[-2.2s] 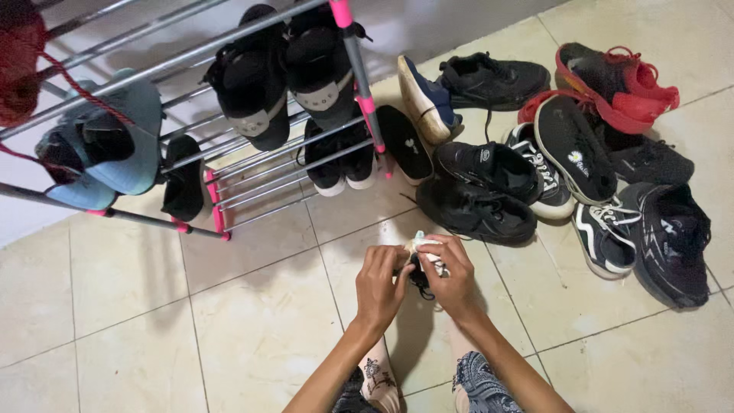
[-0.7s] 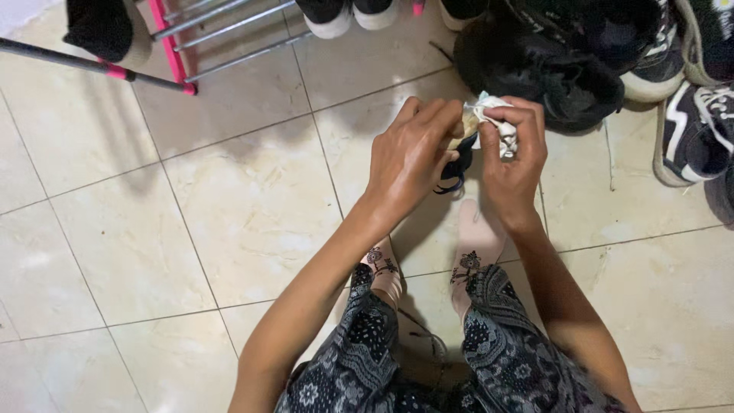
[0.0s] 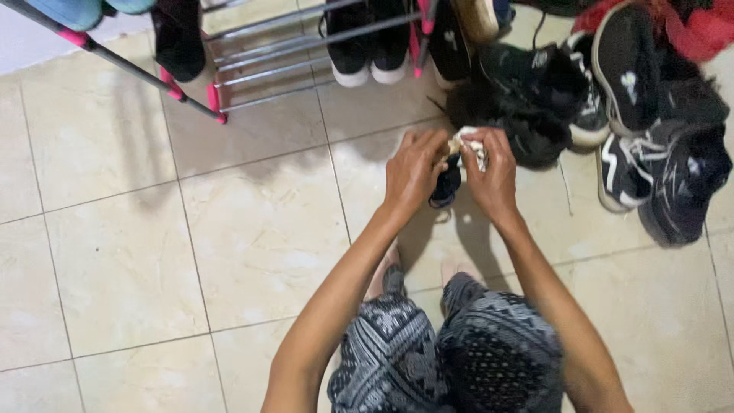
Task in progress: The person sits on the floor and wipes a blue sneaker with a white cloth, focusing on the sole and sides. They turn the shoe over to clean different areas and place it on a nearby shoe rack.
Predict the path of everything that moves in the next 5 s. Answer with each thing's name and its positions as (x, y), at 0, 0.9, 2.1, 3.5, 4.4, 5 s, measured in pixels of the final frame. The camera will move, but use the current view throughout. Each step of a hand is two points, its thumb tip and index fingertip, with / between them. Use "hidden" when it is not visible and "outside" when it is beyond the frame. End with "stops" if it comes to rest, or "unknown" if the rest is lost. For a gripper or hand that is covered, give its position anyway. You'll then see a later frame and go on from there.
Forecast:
navy blue sneaker with tan sole: (448, 172) (457, 159) (437, 138) (456, 123) (463, 124) (473, 125)
crumpled white cloth: (474, 147) (478, 146) (475, 153) (487, 140) (495, 136) (507, 144)
left hand: (447, 164)/(444, 145) (449, 154)/(449, 128) (433, 157)/(441, 132) (454, 151)/(458, 117) (458, 153)/(470, 119) (461, 153)/(467, 119)
right hand: (465, 146)/(466, 138) (467, 143)/(476, 128) (465, 146)/(470, 135) (478, 140)/(487, 130) (489, 131)/(493, 122) (498, 137)/(499, 129)

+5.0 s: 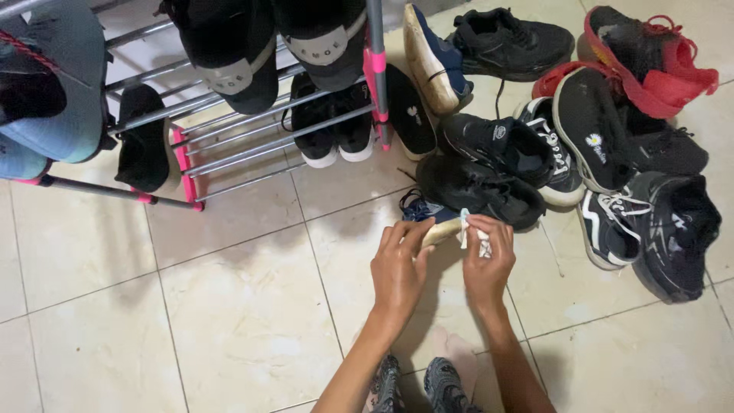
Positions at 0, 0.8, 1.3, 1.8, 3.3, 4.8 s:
crumpled white cloth: (476, 236) (473, 242) (465, 234) (473, 241) (463, 233) (463, 245)
left hand: (429, 250)/(430, 220) (420, 256)/(420, 229) (434, 247)/(436, 220) (430, 254)/(418, 236) (430, 246)/(415, 229) (442, 236)/(426, 195)
right hand: (466, 228)/(466, 222) (467, 236)/(468, 231) (461, 234)/(462, 226) (464, 233)/(465, 226) (451, 228)/(456, 222) (449, 240)/(455, 232)

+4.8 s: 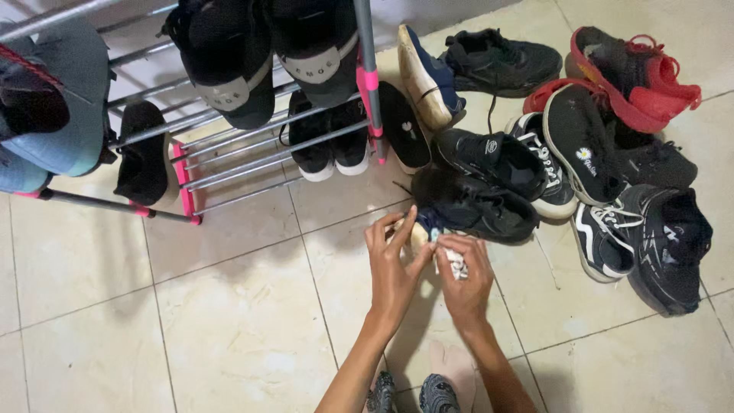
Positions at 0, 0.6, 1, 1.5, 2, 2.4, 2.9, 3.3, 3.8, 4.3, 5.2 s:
navy blue sneaker with tan sole: (422, 229) (412, 238) (404, 244) (406, 250) (407, 252) (405, 253) (402, 245) (402, 236) (405, 240) (408, 241) (407, 251)
crumpled white cloth: (452, 257) (437, 245) (431, 239) (437, 243) (422, 238) (427, 240) (425, 236) (426, 246) (434, 246) (445, 237) (433, 260)
left hand: (430, 248)/(414, 208) (407, 260)/(404, 220) (391, 266)/(388, 226) (390, 272)/(392, 235) (395, 259)/(392, 228) (385, 257)/(391, 227) (392, 265)/(407, 230) (411, 257)/(389, 224) (407, 261)/(400, 229) (404, 260)/(399, 234) (393, 266)/(400, 246)
right hand: (438, 252)/(443, 244) (427, 234)/(428, 228) (420, 228)/(422, 223) (424, 229)/(425, 224) (419, 241)/(418, 237) (420, 239)/(420, 237) (419, 233)/(423, 230) (418, 243)/(422, 239) (424, 237)/(428, 233) (436, 227)/(438, 225) (426, 247)/(426, 243)

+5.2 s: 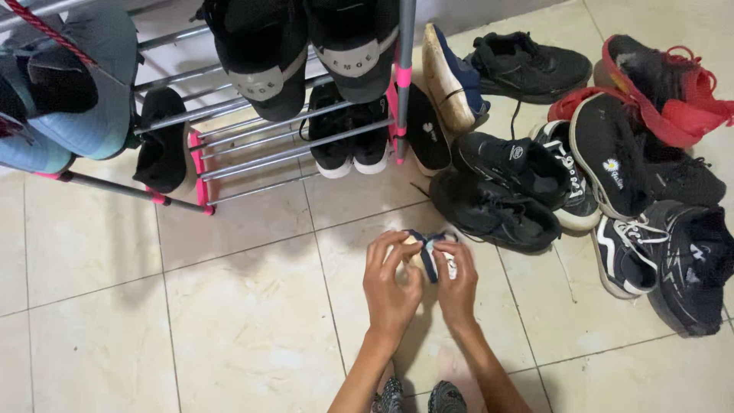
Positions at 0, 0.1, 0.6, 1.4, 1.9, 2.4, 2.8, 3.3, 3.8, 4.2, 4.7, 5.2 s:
navy blue sneaker with tan sole: (422, 251) (418, 250) (421, 254) (431, 276) (432, 269) (412, 234) (410, 232) (413, 234) (406, 240) (408, 233) (413, 246) (412, 253)
crumpled white cloth: (446, 262) (449, 259) (448, 245) (459, 258) (458, 253) (448, 249) (438, 246) (443, 266) (442, 246) (435, 249) (429, 261) (429, 254)
left hand: (407, 265)/(416, 245) (423, 267)/(414, 242) (410, 265)/(405, 235) (405, 271)/(415, 244) (424, 263)/(416, 245) (425, 266)/(420, 239) (414, 262)/(401, 233) (398, 269)/(402, 235) (415, 273)/(405, 241) (389, 263)/(401, 228) (388, 267)/(392, 231) (421, 272)/(396, 240)
right hand: (439, 249)/(440, 244) (439, 245)/(441, 238) (441, 244)/(444, 243) (448, 242)/(451, 240) (448, 241)/(448, 239) (436, 243)/(442, 235) (428, 245)/(431, 243) (430, 251)/(434, 249) (432, 238)/(438, 235) (427, 238)/(430, 235) (416, 252)/(417, 247) (422, 245)/(424, 240)

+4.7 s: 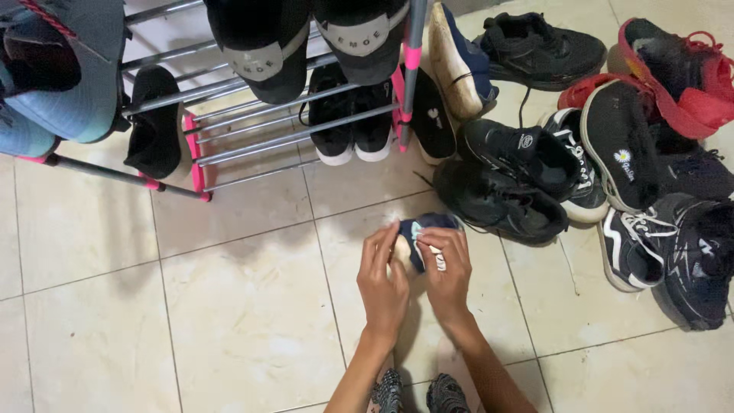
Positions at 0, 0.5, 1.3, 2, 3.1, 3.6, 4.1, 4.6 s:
navy blue sneaker with tan sole: (417, 239) (416, 245) (421, 245) (425, 245) (423, 254) (417, 253) (413, 240) (402, 229)
crumpled white cloth: (434, 254) (433, 246) (473, 234) (474, 244) (450, 246) (448, 248) (452, 242) (394, 250)
left hand: (391, 259)/(397, 223) (425, 265)/(400, 231) (409, 261)/(387, 231) (401, 259)/(386, 226) (405, 275)/(408, 243) (411, 270)/(396, 242) (417, 273)/(389, 225) (382, 258)/(347, 235)
right hand: (420, 244)/(422, 239) (426, 237)/(428, 232) (465, 223)/(470, 216) (468, 235)/(470, 232) (440, 232)/(439, 226) (440, 237)/(439, 230) (445, 235)/(446, 228) (401, 267)/(394, 258)

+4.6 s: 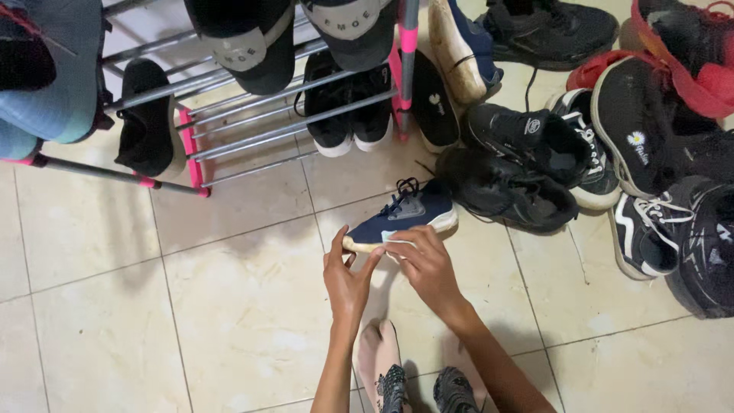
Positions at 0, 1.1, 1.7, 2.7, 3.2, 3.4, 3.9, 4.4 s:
navy blue sneaker with tan sole: (401, 218) (401, 232) (416, 229) (410, 230) (400, 234) (404, 236) (392, 239) (409, 243)
crumpled white cloth: (393, 241) (467, 214) (494, 224) (441, 228) (440, 226) (447, 215) (432, 224) (456, 242)
left hand: (382, 250)/(345, 226) (375, 261)/(332, 234) (381, 260)/(365, 224) (407, 269)/(404, 245) (399, 261)/(385, 248) (398, 264)/(379, 249) (398, 265)/(380, 258) (412, 269)/(370, 238)
right hand: (401, 258)/(394, 249) (460, 205)/(461, 202) (486, 214)/(486, 207) (439, 222)/(437, 215) (432, 221)/(429, 215) (440, 208)/(438, 204) (430, 220)/(427, 214) (445, 233)/(442, 229)

